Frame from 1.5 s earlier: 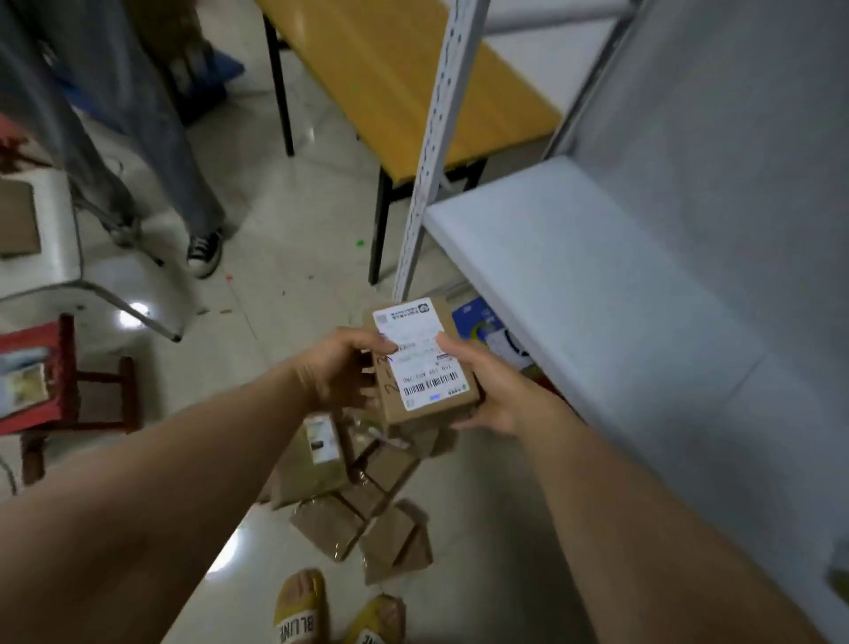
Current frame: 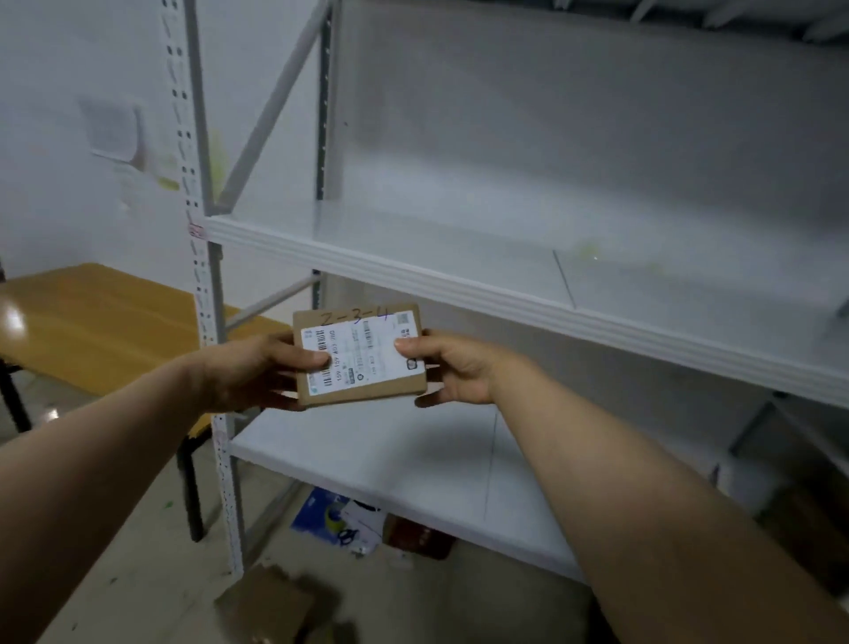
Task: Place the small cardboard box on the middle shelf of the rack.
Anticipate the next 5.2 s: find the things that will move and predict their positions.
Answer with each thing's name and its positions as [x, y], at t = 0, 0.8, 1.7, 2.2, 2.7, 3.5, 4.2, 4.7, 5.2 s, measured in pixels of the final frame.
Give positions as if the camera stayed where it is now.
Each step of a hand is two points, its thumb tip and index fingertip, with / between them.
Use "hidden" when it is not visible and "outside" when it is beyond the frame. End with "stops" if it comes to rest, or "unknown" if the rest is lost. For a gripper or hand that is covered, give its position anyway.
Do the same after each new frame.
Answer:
small brown cardboard box with white label: [359, 353] [465, 480] [470, 452] [466, 450] stops
small cardboard box with yellow tape: outside outside outside outside outside outside outside [298, 550] [260, 429]
left hand: [328, 371]/[338, 362] [441, 474]/[436, 454] [450, 457]/[441, 449] [443, 464]/[428, 452] [372, 556]/[377, 551] outside outside [263, 528]/[295, 550] [220, 438]/[230, 416]
right hand: [395, 351]/[387, 348] [480, 494]/[478, 483] [478, 477]/[482, 481] [474, 476]/[477, 478] [392, 539]/[389, 535] outside outside [316, 541]/[317, 517] [272, 419]/[284, 404]

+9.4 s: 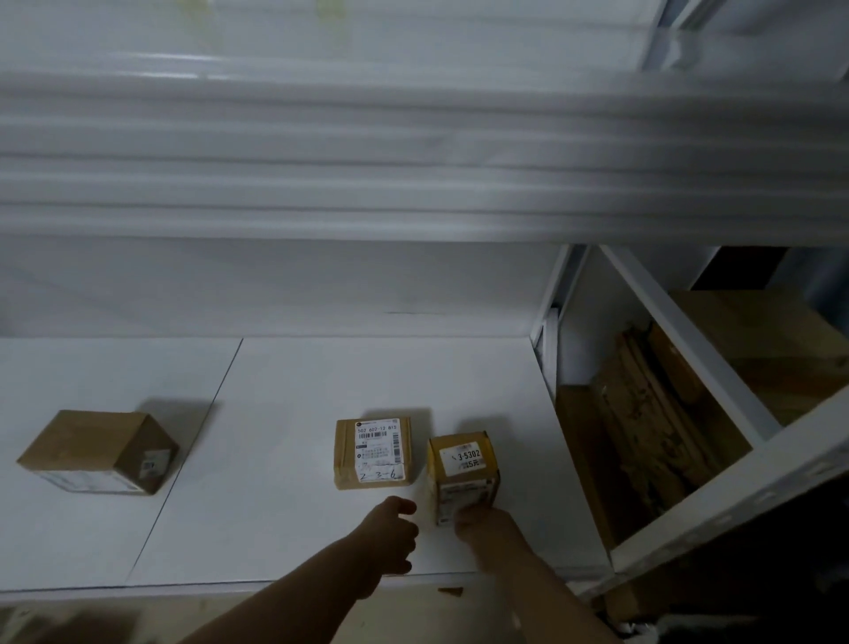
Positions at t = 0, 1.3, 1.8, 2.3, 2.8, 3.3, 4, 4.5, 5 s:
small cardboard box with yellow tape: [463, 475] [465, 443] stops
left hand: [413, 541]/[415, 511] [269, 586]/[290, 565] outside outside outside outside outside outside unknown
right hand: [456, 530]/[443, 520] [344, 533]/[333, 533] outside outside outside outside outside outside unknown

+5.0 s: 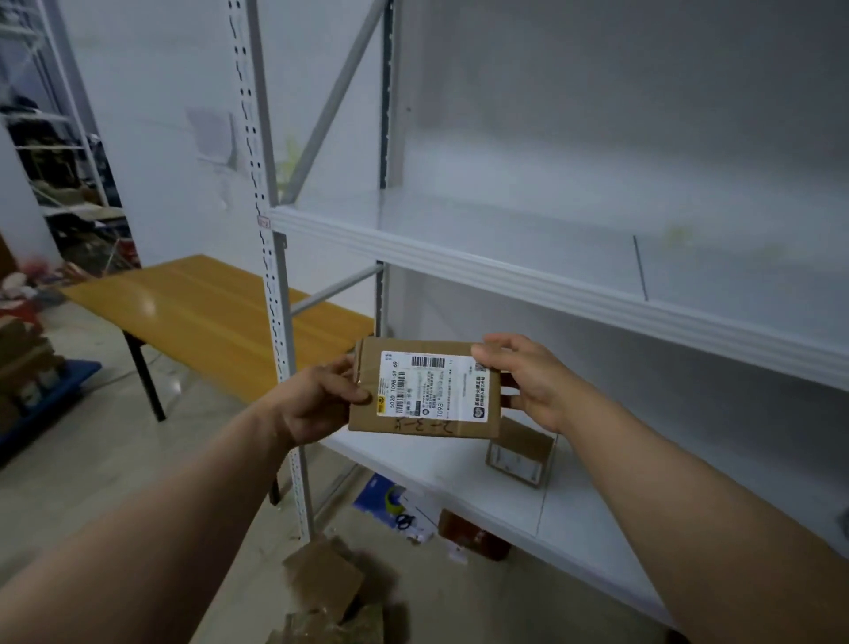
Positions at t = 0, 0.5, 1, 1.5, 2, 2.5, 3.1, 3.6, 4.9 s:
small flat oblong cardboard box: [426, 388] [387, 396] [431, 303] [462, 369] [534, 515] [606, 549] [610, 531] [620, 532] [621, 495]
left hand: [371, 404]/[393, 367] [359, 337]/[402, 305] [361, 300]/[388, 323] [415, 385]/[424, 367] [492, 521]/[497, 488] [574, 547]/[556, 527] [582, 542]/[571, 511] [580, 561]/[582, 550] [586, 525]/[584, 510]
right hand: [471, 355]/[477, 341] [391, 365]/[408, 330] [447, 313]/[487, 279] [503, 394]/[535, 359] [569, 550]/[565, 535] [636, 578]/[629, 567] [634, 558]/[655, 552] [630, 578]/[628, 569] [613, 533]/[611, 523]

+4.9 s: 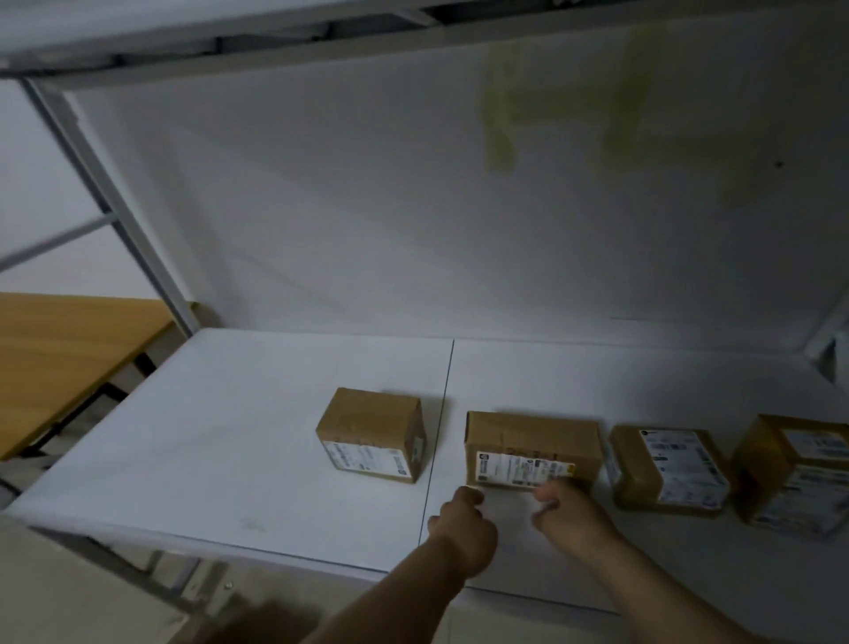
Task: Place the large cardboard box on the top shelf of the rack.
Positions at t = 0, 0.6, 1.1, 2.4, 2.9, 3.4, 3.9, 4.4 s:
left hand: [483, 531]/[482, 499] outside outside outside unknown
right hand: [533, 518]/[529, 498] outside outside outside outside unknown

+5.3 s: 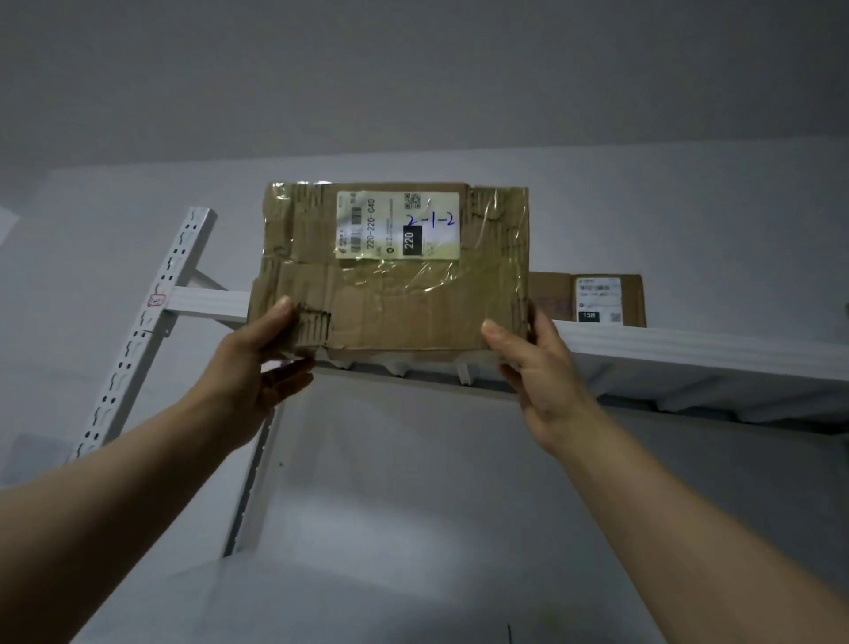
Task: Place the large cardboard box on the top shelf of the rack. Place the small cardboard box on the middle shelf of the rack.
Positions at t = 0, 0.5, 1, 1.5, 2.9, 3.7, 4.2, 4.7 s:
large taped cardboard box marked 2-1-2: [391, 268] [445, 231] [435, 237] [476, 258] [491, 285] [490, 296] hidden hidden
left hand: [294, 307]/[309, 323] [371, 249]/[375, 266] [377, 232]/[363, 245] [424, 263]/[411, 278] [459, 275]/[441, 289] [453, 285]/[451, 293] [429, 446]/[428, 453] outside
right hand: [477, 329]/[494, 297] [518, 261]/[531, 254] [489, 269]/[494, 280] [525, 290]/[539, 295] [488, 291]/[497, 315] [508, 271]/[509, 283] [475, 441]/[472, 453] outside

